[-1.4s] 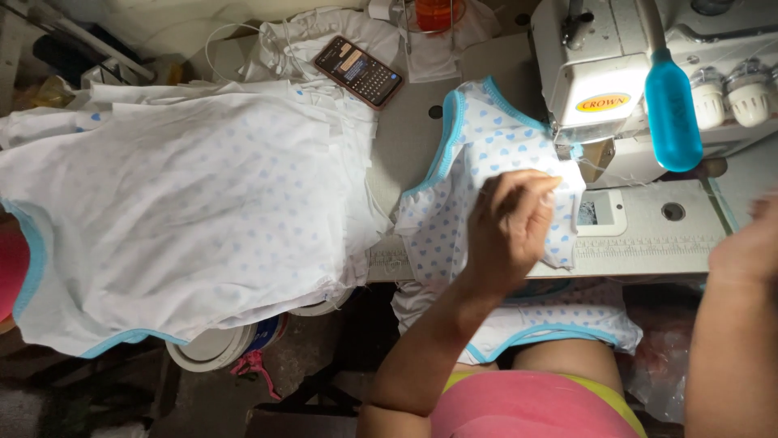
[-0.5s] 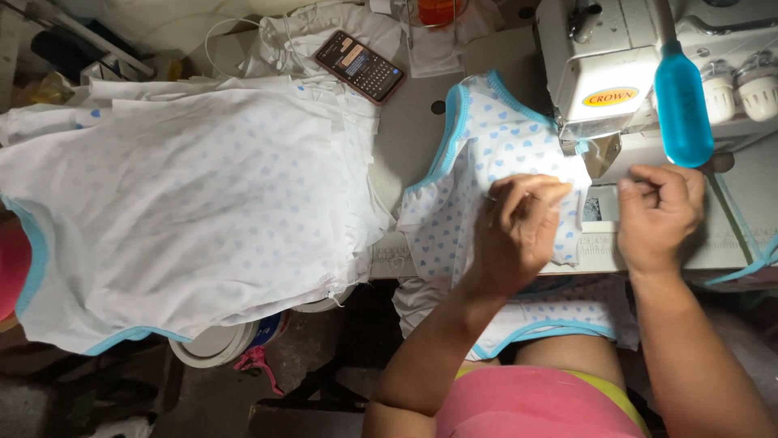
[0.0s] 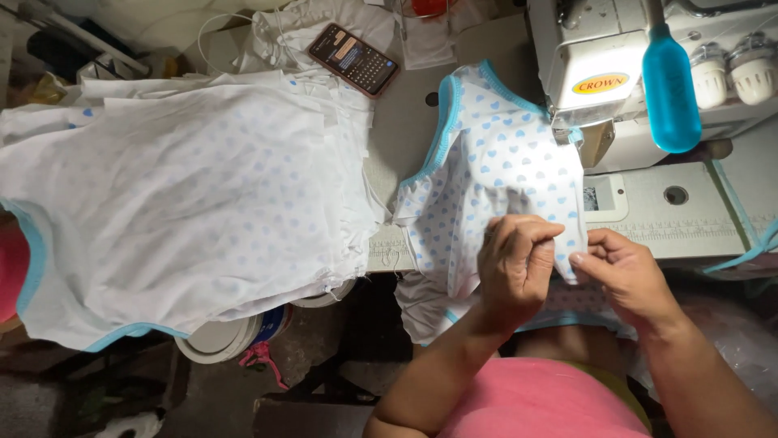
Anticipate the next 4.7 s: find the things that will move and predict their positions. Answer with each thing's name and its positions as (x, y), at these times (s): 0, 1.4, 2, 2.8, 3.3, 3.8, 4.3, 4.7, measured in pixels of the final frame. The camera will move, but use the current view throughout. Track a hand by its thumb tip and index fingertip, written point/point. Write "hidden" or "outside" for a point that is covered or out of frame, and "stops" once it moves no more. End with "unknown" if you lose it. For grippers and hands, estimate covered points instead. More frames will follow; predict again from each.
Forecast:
white heart-print top with blue trim: (492, 176) (584, 239) (609, 236) (412, 191) (208, 171) stops
white heart-print top with blue trim: (565, 307) (565, 307) (565, 307) (565, 307) (508, 307) (547, 304) (542, 301) (556, 306)
left hand: (543, 234)/(556, 227) (528, 232)/(528, 223) (524, 219)/(510, 211) (110, 191)/(120, 177) (263, 309)/(250, 307) (515, 256)/(518, 249) (498, 280)/(492, 272) (499, 308)/(502, 298)
right hand: (574, 258)/(571, 239) (664, 169)/(682, 145) (719, 195)/(738, 161) unknown

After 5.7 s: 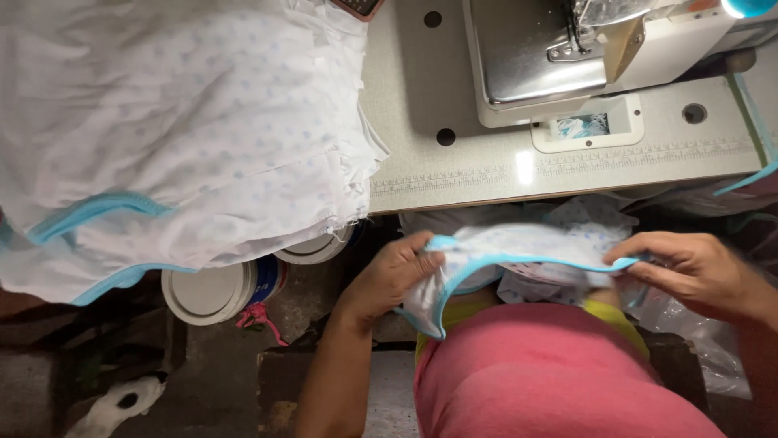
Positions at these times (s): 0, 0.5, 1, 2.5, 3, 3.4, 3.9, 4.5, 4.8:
white heart-print top with blue trim: (517, 253) (458, 183) (459, 180) (475, 215) (484, 217) (480, 210) (487, 213) (546, 294) (510, 260)
left hand: (443, 254)/(450, 263) (437, 114)/(431, 103) (454, 164)/(443, 161) (544, 205)/(543, 201) (529, 201)/(520, 198) (523, 187)/(506, 192) (503, 192)/(490, 195) (498, 234)/(491, 239) (491, 222)/(473, 224)
right hand: (630, 269)/(609, 263) (574, 191)/(570, 185) (568, 204)/(536, 172) (534, 188)/(534, 189) (531, 213)/(550, 227) (545, 238)/(531, 191) (547, 204)/(541, 206) (560, 281)/(575, 264) (554, 247)/(571, 239)

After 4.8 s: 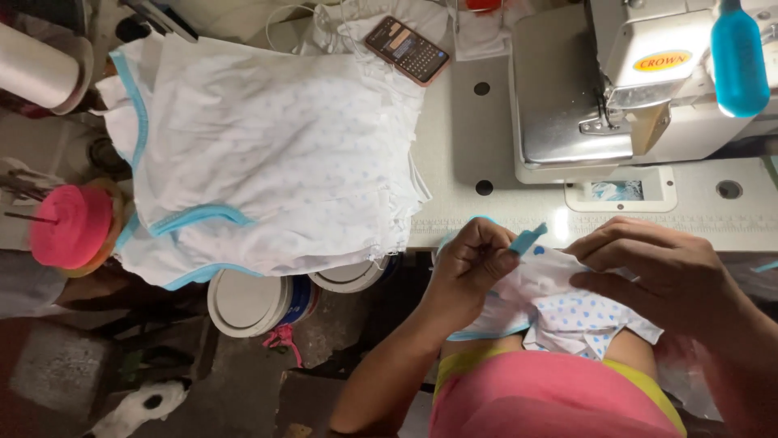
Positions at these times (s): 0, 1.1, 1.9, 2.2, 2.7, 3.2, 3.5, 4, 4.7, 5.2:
white heart-print top with blue trim: (529, 286) (484, 179) (498, 166) (501, 169) (503, 167) (510, 162) (502, 162) (494, 167) (577, 229) (637, 214)
left hand: (518, 257)/(501, 257) (605, 132)/(591, 120) (593, 107)/(593, 106) (567, 76)/(565, 12) (601, 70)/(599, 64) (610, 163)/(591, 175) (590, 133)/(587, 102) (579, 111)/(589, 78) (651, 214)/(610, 234) (615, 257)/(575, 250)
right hand: (573, 284)/(589, 279) (591, 190)/(582, 174) (615, 166)/(604, 151) (607, 177)/(602, 153) (611, 175)/(609, 143) (627, 153)/(604, 152) (683, 163)/(692, 154) (723, 183)/(725, 156) (676, 169)/(693, 145) (730, 192)/(717, 186)

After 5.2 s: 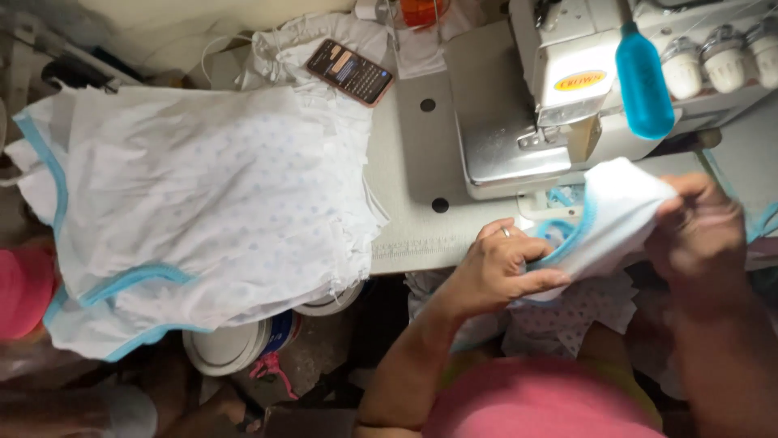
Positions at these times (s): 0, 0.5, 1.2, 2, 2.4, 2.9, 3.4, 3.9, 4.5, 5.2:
white heart-print top with blue trim: (583, 231) (536, 285) (509, 206) (519, 227) (512, 231) (502, 299) (477, 263) (454, 268) (486, 218) (481, 217)
left hand: (564, 281)/(527, 275) (548, 314)/(562, 272) (521, 166)/(550, 149) (573, 202)/(572, 203) (540, 223)/(537, 225) (503, 290)/(507, 287) (495, 266)/(540, 273) (376, 214)/(363, 206) (525, 164)/(529, 147) (531, 183)/(527, 175)
right hand: (666, 202)/(656, 195) (553, 290)/(559, 276) (553, 209)/(553, 197) (582, 212)/(568, 205) (570, 245)/(562, 234) (539, 268)/(542, 244) (509, 279)/(523, 240) (522, 316)/(519, 313) (543, 221)/(557, 193) (548, 192)/(547, 184)

